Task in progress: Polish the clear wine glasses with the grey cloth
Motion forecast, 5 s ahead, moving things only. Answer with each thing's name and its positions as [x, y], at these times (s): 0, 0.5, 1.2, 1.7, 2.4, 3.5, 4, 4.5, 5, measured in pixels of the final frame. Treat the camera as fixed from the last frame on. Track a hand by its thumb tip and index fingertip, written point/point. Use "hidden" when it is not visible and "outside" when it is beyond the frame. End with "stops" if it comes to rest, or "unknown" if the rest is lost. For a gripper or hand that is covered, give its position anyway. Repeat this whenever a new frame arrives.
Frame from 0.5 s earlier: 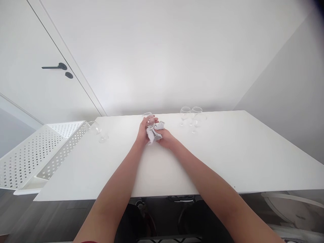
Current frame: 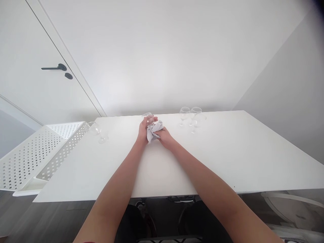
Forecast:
grey cloth: [154, 130] [158, 127] [152, 135] [152, 138] [166, 138] [150, 135] [151, 134] [160, 130] [160, 134]
clear wine glass: [149, 121] [146, 119] [147, 121] [152, 122] [184, 123] stops
clear wine glass: [97, 131] [97, 131] [97, 131] [97, 131] [97, 131] [97, 131] [97, 131] [98, 129] [127, 119]
left hand: [146, 116]/[153, 117] [149, 121]/[145, 113] [152, 119]/[147, 114] [157, 122]/[152, 116] [164, 125]/[163, 122] [132, 118]/[137, 120] [100, 127]/[109, 123] [94, 134]/[104, 124] [120, 118]/[125, 116]
right hand: [153, 130]/[153, 128] [156, 125]/[155, 125] [154, 138]/[149, 129] [155, 141]/[151, 137] [167, 141]/[169, 142] [152, 138]/[152, 136] [152, 137]/[153, 137] [157, 128]/[153, 127] [158, 130]/[155, 126]

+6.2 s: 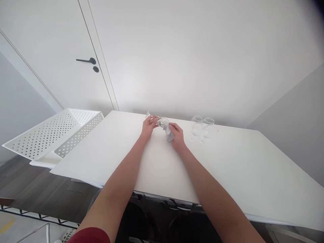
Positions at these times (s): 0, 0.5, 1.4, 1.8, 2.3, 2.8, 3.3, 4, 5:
left hand: [158, 119]/[158, 119] [158, 119]/[158, 117] [159, 119]/[163, 116] [160, 119]/[163, 116] [161, 120]/[163, 117] [160, 120]/[161, 116] [162, 122]/[163, 118] stops

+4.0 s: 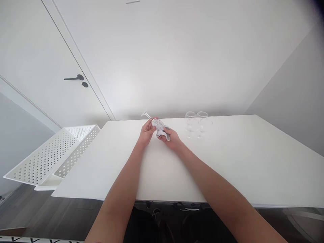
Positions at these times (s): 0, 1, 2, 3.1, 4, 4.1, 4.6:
grey cloth: [161, 130] [163, 130] [169, 128] [158, 128] [158, 128] [157, 129] [151, 140]
clear wine glass: [154, 122] [156, 123] [161, 131] [140, 121] [137, 123] stops
left hand: [156, 126]/[157, 118] [157, 125]/[157, 119] [156, 125]/[165, 135] [148, 122]/[145, 121] [145, 122]/[141, 123] stops
right hand: [163, 126]/[161, 128] [164, 126]/[162, 125] [170, 123]/[169, 124] [168, 123]/[167, 130] [169, 122]/[165, 126] [169, 123]/[164, 122] [155, 138]/[155, 129]

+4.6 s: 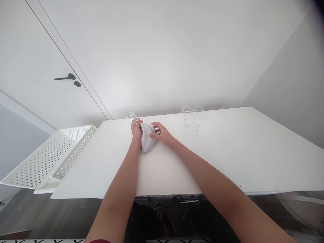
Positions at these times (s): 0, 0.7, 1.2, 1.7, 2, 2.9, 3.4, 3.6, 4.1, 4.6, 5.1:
grey cloth: [148, 137] [165, 125] [164, 121] [162, 124] [160, 119] [160, 122] [155, 119] [155, 123] [164, 127] [166, 128] [156, 126]
clear wine glass: [133, 120] [154, 125] [156, 124] [158, 127] [157, 122] [158, 124] [154, 120] [154, 122] [162, 129] [163, 130] [157, 121]
left hand: [141, 118]/[139, 120] [154, 125]/[159, 127] [156, 123]/[159, 131] [158, 130]/[158, 138] [154, 122]/[156, 131] [155, 123]/[157, 133] [154, 122]/[152, 129] [155, 128]/[151, 131] [163, 136]/[156, 138] [159, 134]/[157, 137] [156, 123]/[157, 121]
right hand: [151, 135]/[151, 127] [165, 121]/[166, 126] [167, 117]/[165, 119] [166, 122]/[163, 121] [165, 120]/[164, 121] [169, 116]/[156, 118] [153, 129]/[152, 115] [150, 133]/[145, 123] [163, 123]/[161, 127] [167, 120]/[165, 124] [164, 119]/[156, 125]

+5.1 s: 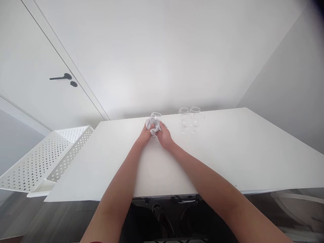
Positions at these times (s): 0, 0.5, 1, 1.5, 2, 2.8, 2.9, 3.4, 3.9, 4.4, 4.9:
grey cloth: [154, 126] [153, 130] [151, 134] [150, 132] [151, 133] [152, 132] [152, 132] [152, 135] [149, 135] [151, 136] [149, 138]
clear wine glass: [155, 122] [151, 122] [147, 126] [145, 125] stops
left hand: [154, 124]/[155, 121] [150, 122]/[152, 118] [144, 118]/[148, 120] [140, 118]/[145, 118] [142, 120]/[143, 121] stops
right hand: [162, 120]/[154, 126] [153, 124]/[151, 128] [147, 131]/[151, 134] [149, 134]/[151, 133] [148, 133]/[151, 133] [149, 134]/[150, 131] [149, 134]/[150, 131] [148, 132]/[151, 132] [146, 136]/[150, 135] [148, 130]/[149, 133] [145, 133]/[148, 135]

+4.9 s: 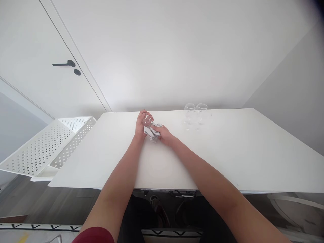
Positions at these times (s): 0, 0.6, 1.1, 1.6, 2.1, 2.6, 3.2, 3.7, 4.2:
grey cloth: [153, 132] [160, 124] [156, 128] [159, 126] stops
clear wine glass: [147, 120] [144, 117] [140, 116] [143, 118] stops
left hand: [146, 113]/[146, 113] [142, 111]/[140, 110] [137, 111]/[135, 109] [140, 112]/[138, 110] stops
right hand: [149, 126]/[151, 129] [158, 119]/[160, 120] [159, 118]/[155, 124] [159, 119]/[160, 119] [157, 121]/[160, 121] [156, 123]/[158, 119] [155, 123]/[158, 120] [155, 121]/[158, 120] [154, 123]/[157, 123]

